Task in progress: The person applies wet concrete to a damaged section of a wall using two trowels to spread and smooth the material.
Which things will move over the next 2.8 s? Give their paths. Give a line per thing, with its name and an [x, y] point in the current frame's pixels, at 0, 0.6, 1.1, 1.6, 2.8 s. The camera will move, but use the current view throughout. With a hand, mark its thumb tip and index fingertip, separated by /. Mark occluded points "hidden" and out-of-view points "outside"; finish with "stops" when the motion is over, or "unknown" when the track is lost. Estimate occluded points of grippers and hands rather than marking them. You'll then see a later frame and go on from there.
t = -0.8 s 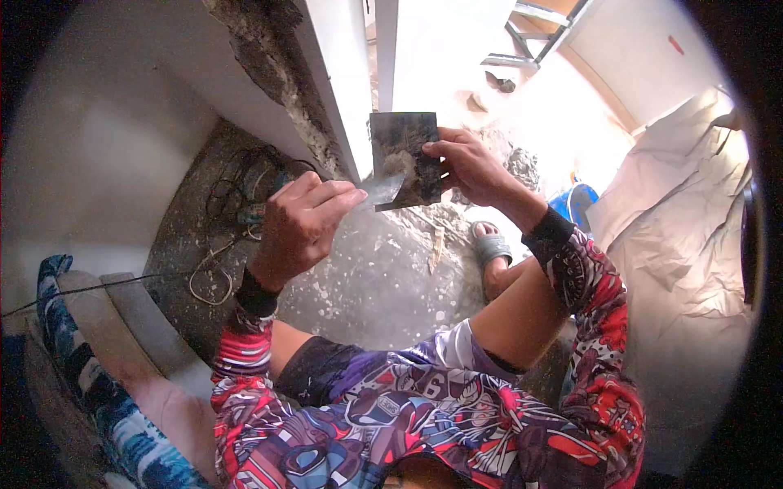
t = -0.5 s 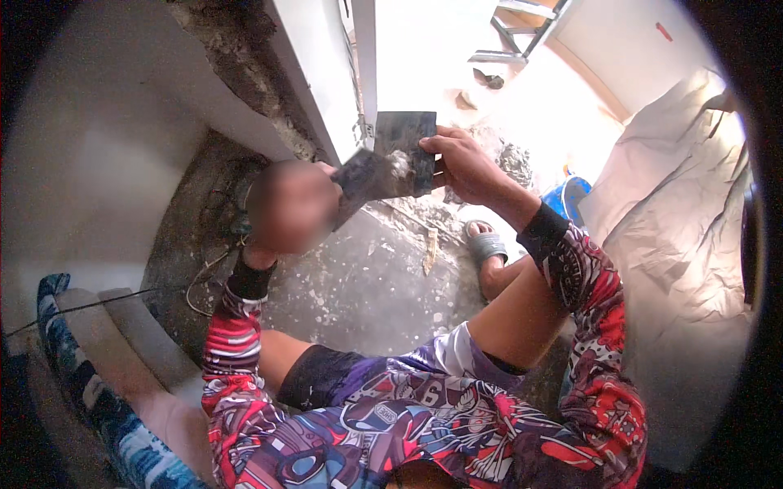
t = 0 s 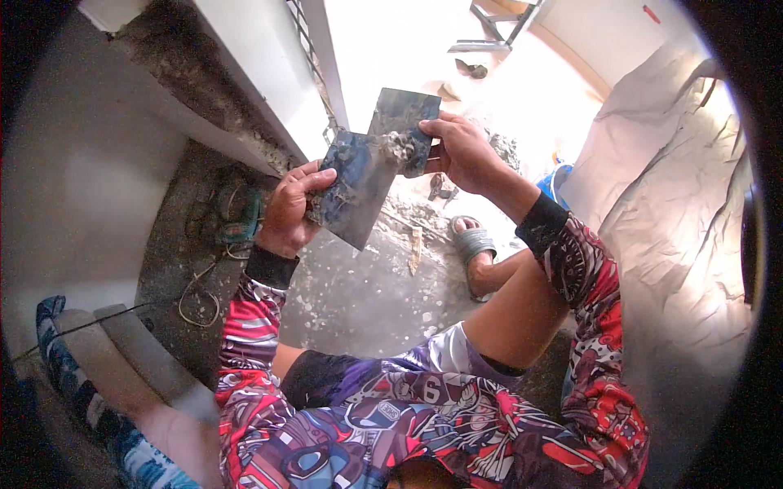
flat rectangular metal trowel: [354, 187] [197, 139] [173, 56] [195, 44] [368, 209]
flat rectangular metal trowel: [404, 130] [379, 130] [383, 128] [385, 128] [629, 185]
left hand: [331, 174]/[345, 167] [192, 170]/[179, 155] [197, 84]/[184, 72] [244, 40]/[229, 21] [349, 222]/[350, 208]
right hand: [423, 123]/[408, 125] [412, 119]/[398, 123] [417, 116]/[402, 121] [419, 116]/[403, 118] [639, 209]/[634, 195]

